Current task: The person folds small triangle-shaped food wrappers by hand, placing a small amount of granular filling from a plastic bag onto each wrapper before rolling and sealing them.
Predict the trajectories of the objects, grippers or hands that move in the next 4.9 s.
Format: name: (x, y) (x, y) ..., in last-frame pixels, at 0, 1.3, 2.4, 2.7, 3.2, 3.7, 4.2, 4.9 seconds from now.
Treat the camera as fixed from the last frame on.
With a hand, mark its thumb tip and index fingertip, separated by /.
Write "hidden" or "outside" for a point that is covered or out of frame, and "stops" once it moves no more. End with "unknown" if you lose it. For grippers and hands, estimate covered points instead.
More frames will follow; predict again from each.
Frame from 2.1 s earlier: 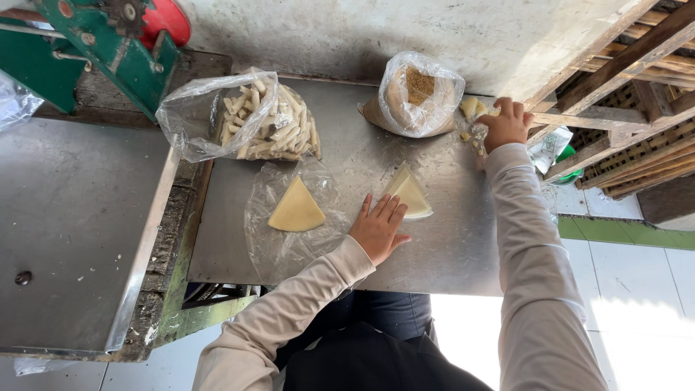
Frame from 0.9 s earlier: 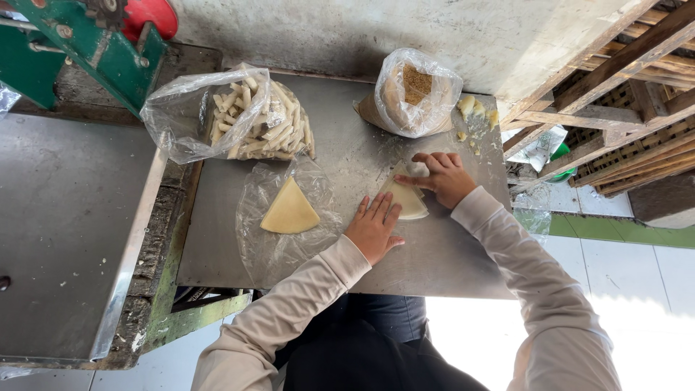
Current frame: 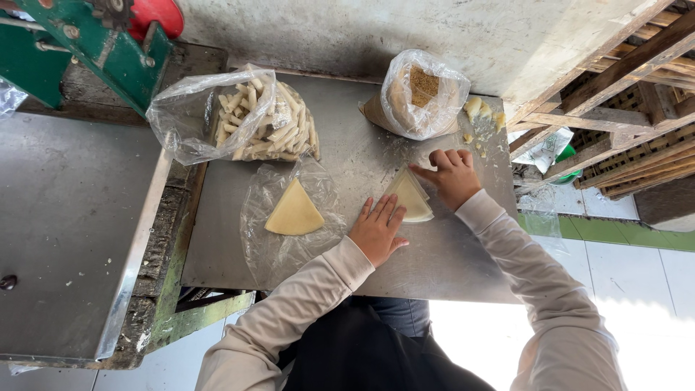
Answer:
small clear plastic spoon: hidden (429, 84) (463, 145) (421, 199) (429, 209) hidden hidden hidden
left hand: (408, 242)/(402, 207) (394, 214)/(392, 197) (389, 217)/(387, 194) (389, 215)/(387, 193) (390, 213)/(387, 192) (399, 215)/(401, 194) (398, 219)/(397, 193) (400, 225)/(411, 203)
right hand: (437, 173)/(408, 167) (438, 70)/(438, 71) (506, 147)/(496, 151) (453, 194)/(443, 196) (464, 211)/(458, 209) (439, 101)/(461, 69) (428, 220)/(437, 216) (417, 217)/(413, 208)

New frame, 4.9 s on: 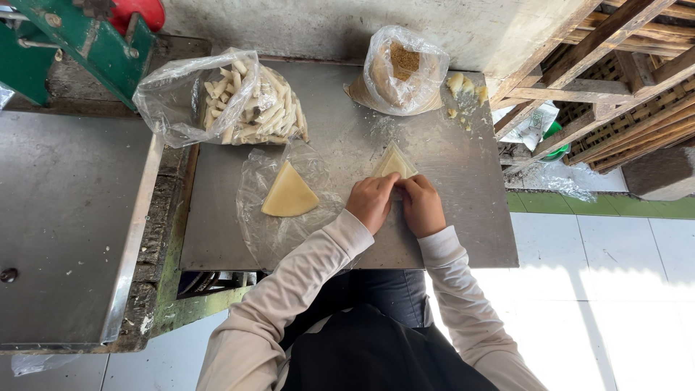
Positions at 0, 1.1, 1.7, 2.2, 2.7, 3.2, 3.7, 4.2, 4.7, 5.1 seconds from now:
thin triangular food wrapper: (394, 168) (389, 164) (392, 164) (393, 166) (393, 165) (392, 166) (390, 166) (387, 153) (364, 113) (206, 99)
thin triangular food wrapper: hidden hidden hidden hidden hidden hidden hidden (393, 174) (366, 133) (365, 133)
left hand: (387, 197)/(395, 174) (385, 177)/(384, 159) (386, 175)/(385, 171) (387, 172)/(390, 163) (387, 172)/(385, 162) (386, 174)/(386, 163) (385, 166)/(383, 151) (392, 155)/(390, 140) (359, 115)/(356, 103) (215, 86)/(198, 71)
right hand: (403, 189)/(399, 181) (394, 182)/(399, 173) (395, 175)/(402, 175) (395, 176)/(401, 172) (397, 173)/(402, 170) (395, 172)/(401, 169) (394, 167)/(400, 158) (410, 122)/(415, 125) (415, 121)/(415, 121) (391, 141)/(386, 128)

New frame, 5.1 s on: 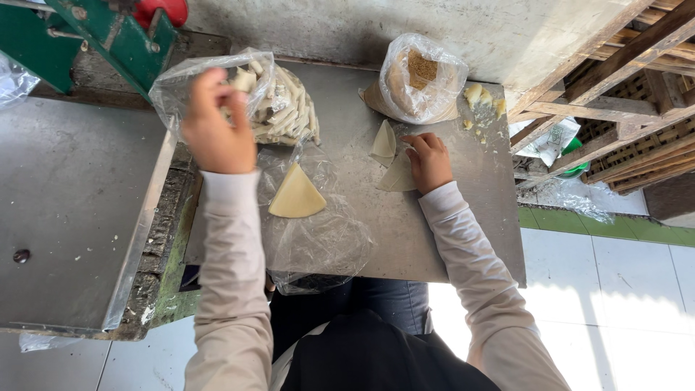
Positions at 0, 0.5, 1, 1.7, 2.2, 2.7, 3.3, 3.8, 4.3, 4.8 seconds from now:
thin triangular food wrapper: (228, 100) (214, 113) stops
thin triangular food wrapper: (383, 142) (381, 152) (400, 162) (405, 180) stops
small clear plastic spoon: hidden hidden hidden hidden (432, 66) (434, 66) (446, 71) (441, 160) (420, 189) (462, 154)
left hand: (238, 91)/(223, 75) (343, 146)/(335, 122) (391, 164)/(390, 143) (392, 187)/(386, 154) (388, 187)/(388, 165) (387, 187)/(383, 161) (387, 190)/(382, 162) (383, 189)/(382, 163) (384, 191)/(381, 164) (390, 183)/(382, 163)
right hand: (409, 152)/(404, 138) (382, 133)/(374, 129) (418, 155)/(410, 152) (437, 141)/(449, 131) (433, 68)/(434, 64) (448, 60)/(447, 62) (482, 68)/(473, 69) (481, 153)/(473, 156) (449, 187)/(441, 186) (500, 153)/(484, 155)

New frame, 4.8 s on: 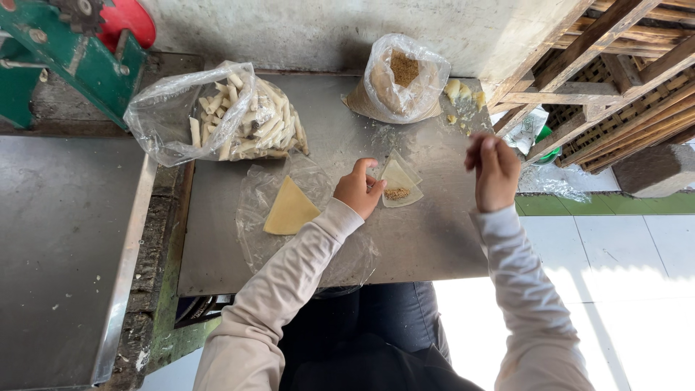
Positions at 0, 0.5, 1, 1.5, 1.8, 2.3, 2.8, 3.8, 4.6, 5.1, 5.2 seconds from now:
thin triangular food wrapper: (399, 184) (397, 183) (400, 180) (396, 176) (396, 177) (394, 170) (390, 170) (393, 170) (391, 170) (391, 168) (391, 164)
left hand: (383, 184)/(373, 164) (389, 194)/(381, 164) (392, 193)/(385, 165) (394, 192)/(387, 164) (395, 204)/(395, 172) (395, 201)/(395, 184) (394, 185)/(387, 170) (392, 185)/(391, 173) (388, 164)/(390, 151) (384, 168)/(380, 145) (390, 159)/(385, 143)
right hand: (488, 142)/(473, 146) (423, 133)/(438, 121) (417, 193)/(424, 189) (405, 194)/(408, 185) (402, 197)/(398, 190) (402, 192)/(401, 188) (398, 185)/(403, 178) (402, 183)/(402, 175) (400, 171)/(401, 165) (398, 171)/(401, 162) (397, 164)/(403, 155)

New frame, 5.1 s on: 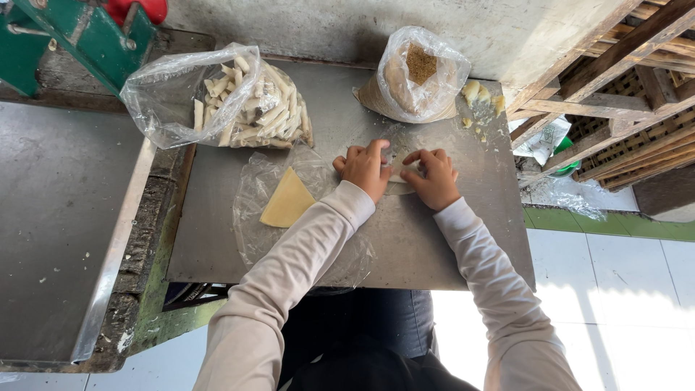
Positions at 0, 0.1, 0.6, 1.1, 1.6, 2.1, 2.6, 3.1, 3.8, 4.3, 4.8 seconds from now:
thin triangular food wrapper: (396, 171) (397, 167) (391, 138) hidden hidden hidden hidden hidden hidden hidden hidden
small clear plastic spoon: hidden hidden hidden hidden hidden (409, 77) (412, 70) (411, 59) (420, 53) (427, 74) (458, 102)
left hand: (389, 171)/(386, 147) (395, 162)/(392, 145) (384, 145)/(377, 125) (205, 98)/(186, 74) (379, 182)/(370, 159) (380, 180)/(378, 159) (378, 179)/(376, 160) (379, 179)/(378, 162) (379, 183)/(377, 160) (378, 182)/(380, 160) (385, 189)/(379, 157)
right hand: (403, 175)/(407, 166) (402, 168)/(410, 158) (425, 143)/(430, 145) (424, 99)/(441, 80) (446, 61)/(455, 56) (408, 93)/(401, 80) (418, 98)/(407, 89) (418, 66)/(414, 64) (435, 44)/(431, 45) (460, 60)/(446, 65) (506, 100)/(491, 101)

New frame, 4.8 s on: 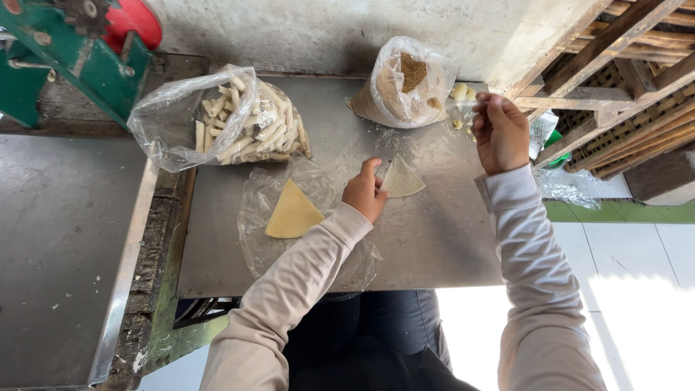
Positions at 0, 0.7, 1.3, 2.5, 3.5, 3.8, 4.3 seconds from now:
small clear plastic spoon: (451, 103) (415, 180) (417, 78) hidden hidden hidden hidden
left hand: (386, 192)/(378, 161) (389, 186)/(380, 161) (398, 185)/(395, 160) (396, 186)/(398, 159) (392, 178)/(385, 159) (389, 177)/(394, 174) (393, 174)/(396, 171)
right hand: (497, 98)/(482, 100) (441, 178)/(431, 175) (437, 68)/(438, 69) (404, 183)/(405, 175) (397, 179)/(401, 170) stops

